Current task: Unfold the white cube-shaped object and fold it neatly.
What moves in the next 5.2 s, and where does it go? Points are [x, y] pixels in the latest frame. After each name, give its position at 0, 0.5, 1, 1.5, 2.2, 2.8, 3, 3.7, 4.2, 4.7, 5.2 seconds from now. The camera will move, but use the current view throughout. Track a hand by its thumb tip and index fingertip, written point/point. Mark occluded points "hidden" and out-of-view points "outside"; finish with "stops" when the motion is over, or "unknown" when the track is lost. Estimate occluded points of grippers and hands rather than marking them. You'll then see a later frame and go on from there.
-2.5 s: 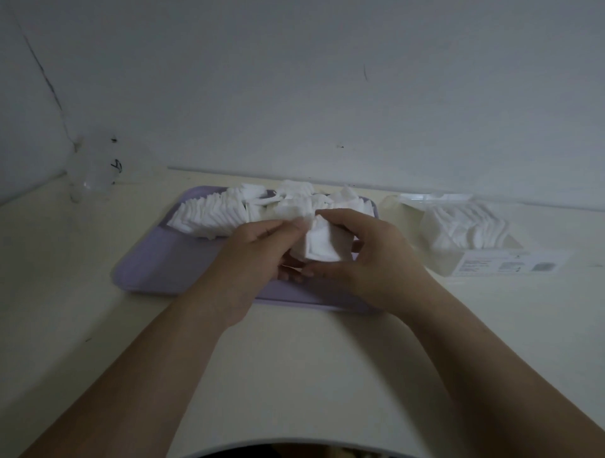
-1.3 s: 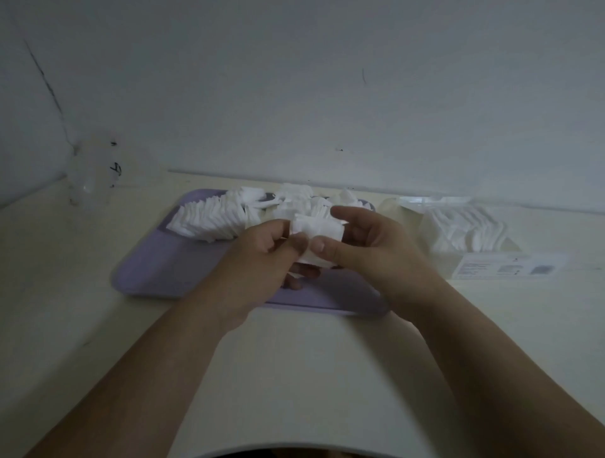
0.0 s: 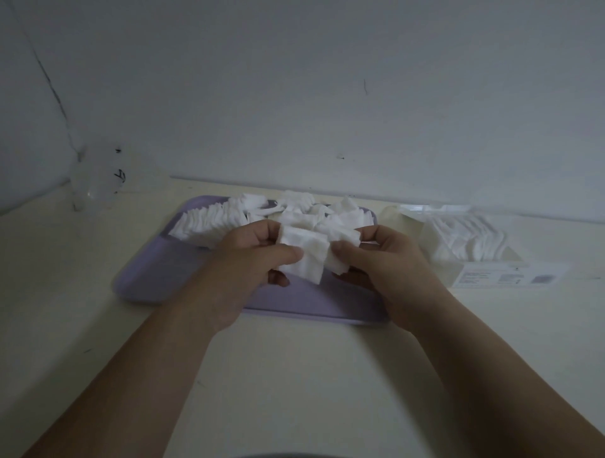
stack of white cotton pads: [314, 251] [321, 254] [327, 249] [329, 255] [331, 257] [318, 262] [320, 263] [498, 184] [515, 229] hidden hidden
left hand: [301, 255]/[304, 248] [312, 254]/[308, 250] [309, 247]/[304, 245] [309, 250]/[308, 253] [321, 265]/[319, 254] [323, 278]/[313, 264] [319, 272]/[314, 267] [465, 197]/[463, 186] [495, 250]/[487, 238] [496, 244]/[483, 254] [354, 255]/[352, 262]
right hand: [335, 248]/[342, 244] [325, 258]/[329, 246] [322, 269]/[321, 216] [309, 260]/[314, 232] [334, 272]/[331, 212] [335, 285]/[319, 222] [327, 287]/[324, 223] [505, 198]/[495, 201] [538, 237]/[549, 236] [521, 239]/[510, 234] [395, 227]/[372, 209]

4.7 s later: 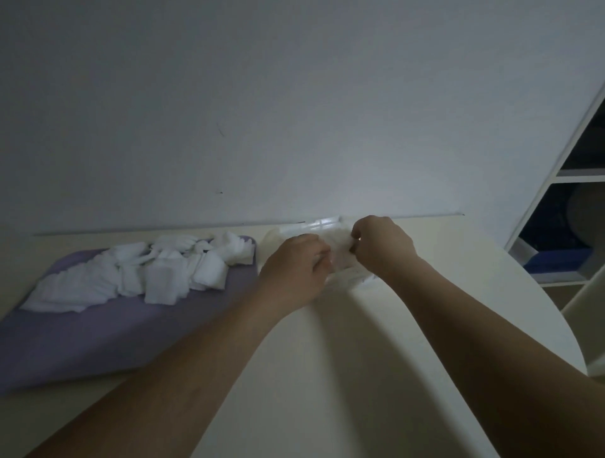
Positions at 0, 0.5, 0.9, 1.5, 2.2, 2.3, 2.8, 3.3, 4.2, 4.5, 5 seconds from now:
stack of white cotton pads: hidden hidden [189, 266] [206, 271] [189, 279] [190, 280] [197, 285] [196, 292] [199, 296] [197, 301] [197, 295]
left hand: [332, 257]/[329, 266] [215, 291]/[216, 297] [172, 283]/[156, 265] [162, 292]/[159, 266] [167, 272]/[169, 261] [166, 272]/[171, 267] [181, 283]/[178, 266] [199, 308]/[187, 287] [178, 279]/[179, 304] [177, 289]/[185, 297] [177, 284]/[183, 296]
right hand: [362, 245]/[357, 242] [244, 260]/[227, 245] [182, 285]/[192, 263] [222, 276]/[205, 265] [184, 309]/[191, 254] [188, 308]/[189, 259] [195, 299]/[194, 262] [197, 298]/[201, 256] [210, 304]/[193, 265] [192, 280]/[193, 265] [212, 296]/[203, 261]

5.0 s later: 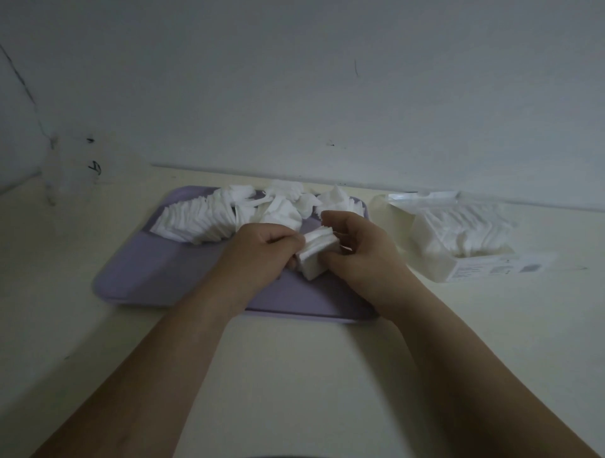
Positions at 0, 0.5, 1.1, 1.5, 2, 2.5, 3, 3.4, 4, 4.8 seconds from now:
stack of white cotton pads: [318, 252] [319, 238] [308, 243] [339, 224] [316, 235] [313, 238] [312, 233] [316, 237] [316, 240] [312, 253]
left hand: [300, 236]/[308, 251] [301, 235]/[311, 235] [304, 228]/[310, 238] [276, 207]/[278, 198] [305, 232]/[308, 225] [307, 232]/[305, 218] [290, 210]/[287, 205] [309, 232]/[306, 222] [309, 234]/[303, 225] [310, 266]/[305, 241]
right hand: [331, 256]/[323, 217] [326, 247]/[329, 217] [317, 248]/[307, 217] [342, 238]/[347, 219] [329, 241]/[324, 226] [326, 259]/[317, 213] [315, 258]/[318, 221] [330, 242]/[326, 212] [332, 237]/[321, 223] [333, 258]/[309, 229]

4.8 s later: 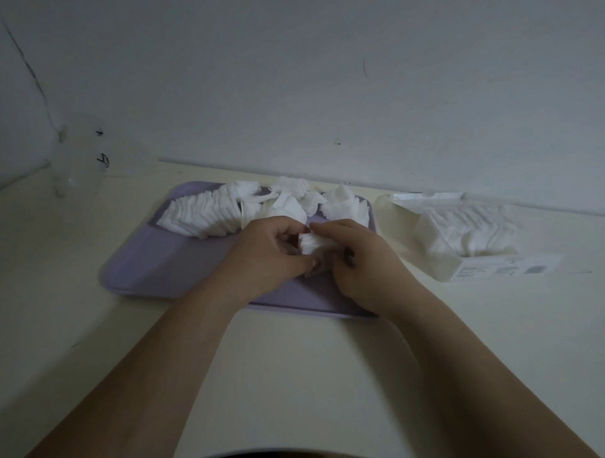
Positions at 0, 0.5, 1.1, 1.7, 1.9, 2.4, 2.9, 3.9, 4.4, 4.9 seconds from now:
stack of white cotton pads: [318, 249] [330, 238] [332, 235] [335, 234] [339, 238] [318, 241] [315, 246] [318, 247] [331, 236] [334, 237]
white cotton pad: hidden [284, 230] [284, 231] [280, 212] [310, 224] [315, 247] hidden hidden hidden hidden
white cotton pad: hidden hidden hidden hidden hidden hidden hidden hidden [286, 230] [301, 218]
left hand: [315, 262]/[311, 237] [279, 235]/[271, 227] [297, 249]/[278, 220] [285, 220]/[279, 195] [305, 236]/[300, 204] [310, 240]/[311, 215] [311, 246]/[306, 218] [324, 258]/[320, 242] [277, 231]/[264, 231] [292, 221]/[295, 212]
right hand: [338, 255]/[315, 225] [341, 236]/[343, 205] [342, 232]/[343, 210] [344, 232]/[347, 210] [336, 235]/[347, 212] [333, 240]/[331, 227] [323, 239]/[321, 223] [331, 243]/[317, 214] [337, 235]/[338, 210] [332, 232]/[346, 207]

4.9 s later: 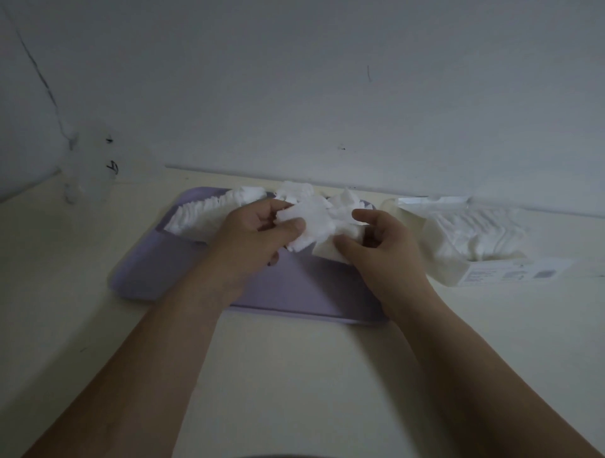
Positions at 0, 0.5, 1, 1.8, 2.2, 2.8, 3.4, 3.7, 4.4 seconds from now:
stack of white cotton pads: [339, 242] [324, 247] [325, 243] [325, 242] [328, 250] [326, 250] [346, 229] [346, 230] [330, 236]
white cotton pad: [306, 223] [323, 251] hidden hidden hidden hidden hidden hidden hidden
white cotton pad: hidden hidden hidden hidden hidden hidden [299, 216] [301, 228] [319, 248]
left hand: [298, 226]/[300, 217] [318, 251]/[318, 238] [315, 240]/[316, 230] [309, 234]/[311, 231] [316, 262]/[313, 237] [325, 263]/[325, 248] [308, 218]/[294, 215] [308, 238]/[294, 236] [315, 249]/[310, 233]
right hand: [338, 236]/[351, 211] [342, 252]/[339, 228] [329, 262]/[323, 225] [321, 260]/[327, 230] [343, 263]/[329, 221] [327, 250]/[322, 218] [347, 232]/[357, 207] [347, 232]/[355, 208] [338, 250]/[338, 225]

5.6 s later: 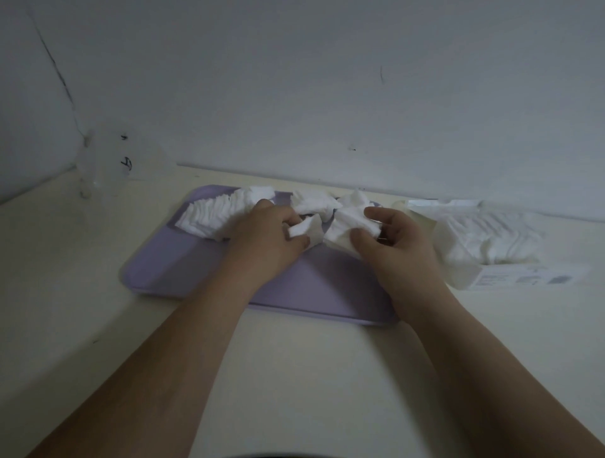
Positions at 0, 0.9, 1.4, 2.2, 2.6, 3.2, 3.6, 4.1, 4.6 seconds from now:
stack of white cotton pads: [351, 231] [355, 235] [345, 249] [344, 234] [356, 237] [355, 239] [360, 234] [366, 228] [362, 223]
white cotton pad: [306, 230] [323, 234] [331, 235] [316, 208] [332, 227] [333, 224] [344, 238] [347, 241] [339, 250]
left hand: [310, 239]/[301, 237] [315, 227]/[324, 218] [324, 230]/[324, 221] [303, 203]/[303, 202] [314, 215]/[319, 215] [321, 218]/[325, 221] [330, 234]/[333, 233] [337, 241]/[330, 240] [331, 248]/[336, 233]
right hand: [357, 231]/[365, 210] [345, 245]/[354, 221] [344, 250]/[345, 224] [343, 241]/[343, 221] [344, 242]/[346, 221] [345, 240]/[346, 222] [340, 247]/[344, 222] [346, 243]/[356, 216] [356, 225]/[361, 211]

